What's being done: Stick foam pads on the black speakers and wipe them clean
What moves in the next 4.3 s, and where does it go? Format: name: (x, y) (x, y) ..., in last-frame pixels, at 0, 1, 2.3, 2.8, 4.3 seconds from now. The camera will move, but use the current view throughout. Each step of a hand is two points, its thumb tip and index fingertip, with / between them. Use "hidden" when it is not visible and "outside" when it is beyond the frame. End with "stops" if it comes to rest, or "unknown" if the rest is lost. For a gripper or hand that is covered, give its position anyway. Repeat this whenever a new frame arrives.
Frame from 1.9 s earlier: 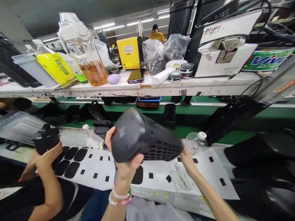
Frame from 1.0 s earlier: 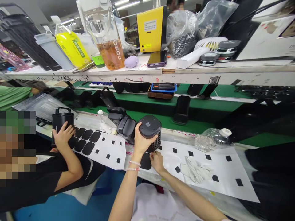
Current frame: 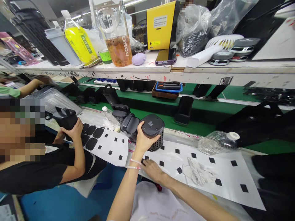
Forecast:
black speaker with handle: (153, 131) (184, 155) (184, 150) (183, 150) (187, 150)
black foam pad: (144, 162) (215, 158) (190, 147) (189, 147) (192, 148)
left hand: (157, 136)/(143, 122) (190, 180)/(183, 141) (189, 173)/(175, 133) (190, 173)/(175, 133) (188, 170)/(181, 135)
right hand: (146, 167)/(140, 167) (231, 160)/(236, 164) (201, 148)/(207, 153) (200, 149)/(206, 153) (205, 144)/(218, 145)

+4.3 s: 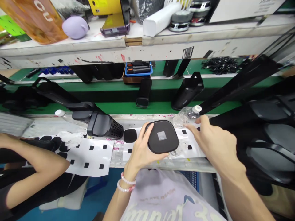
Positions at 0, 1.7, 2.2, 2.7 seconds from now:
black speaker with handle: (161, 136) (169, 149) (165, 144) (160, 136)
black foam pad: (163, 136) (150, 166) (139, 154) (131, 145)
white wiping cloth: (181, 148) hidden (209, 133) (155, 181)
left hand: (165, 154)/(153, 123) (180, 201)/(142, 134) unknown
right hand: (176, 126)/(186, 122) (197, 128)/(190, 134) (205, 134)/(202, 140) (161, 165)/(144, 140)

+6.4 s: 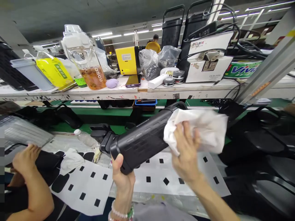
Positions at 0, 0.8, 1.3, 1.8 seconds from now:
black speaker with handle: (147, 140) (162, 141) (165, 143) (165, 143)
white wiping cloth: (198, 130) (182, 165) stops
left hand: (116, 152)/(117, 143) (112, 158)/(119, 143) (119, 161)/(122, 144) (120, 158)/(124, 144)
right hand: (164, 150)/(160, 136) (182, 155)/(179, 138) (177, 151)/(178, 145) (177, 151)/(177, 141)

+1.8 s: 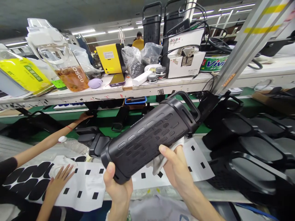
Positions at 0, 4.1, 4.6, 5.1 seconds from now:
black speaker with handle: (150, 138) (169, 158) (160, 154) (146, 154)
white wiping cloth: (164, 157) (221, 132) (196, 142) (176, 150)
left hand: (107, 160)/(110, 145) (135, 182)/(137, 145) (165, 167)/(136, 131) (147, 158)/(124, 131)
right hand: (160, 144)/(162, 135) (211, 132)/(210, 131) unknown

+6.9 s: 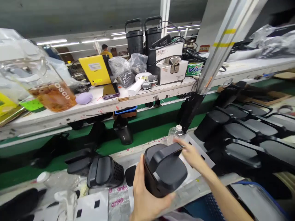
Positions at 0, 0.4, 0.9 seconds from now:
black speaker with handle: (164, 170) outside hidden
left hand: (165, 190)/(142, 156) outside/(199, 186) unknown

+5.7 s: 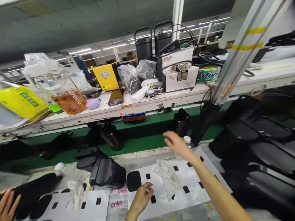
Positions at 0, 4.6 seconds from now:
black foam pad: (134, 180) (150, 143)
right hand: (166, 139)/(162, 136) (159, 143)/(155, 130)

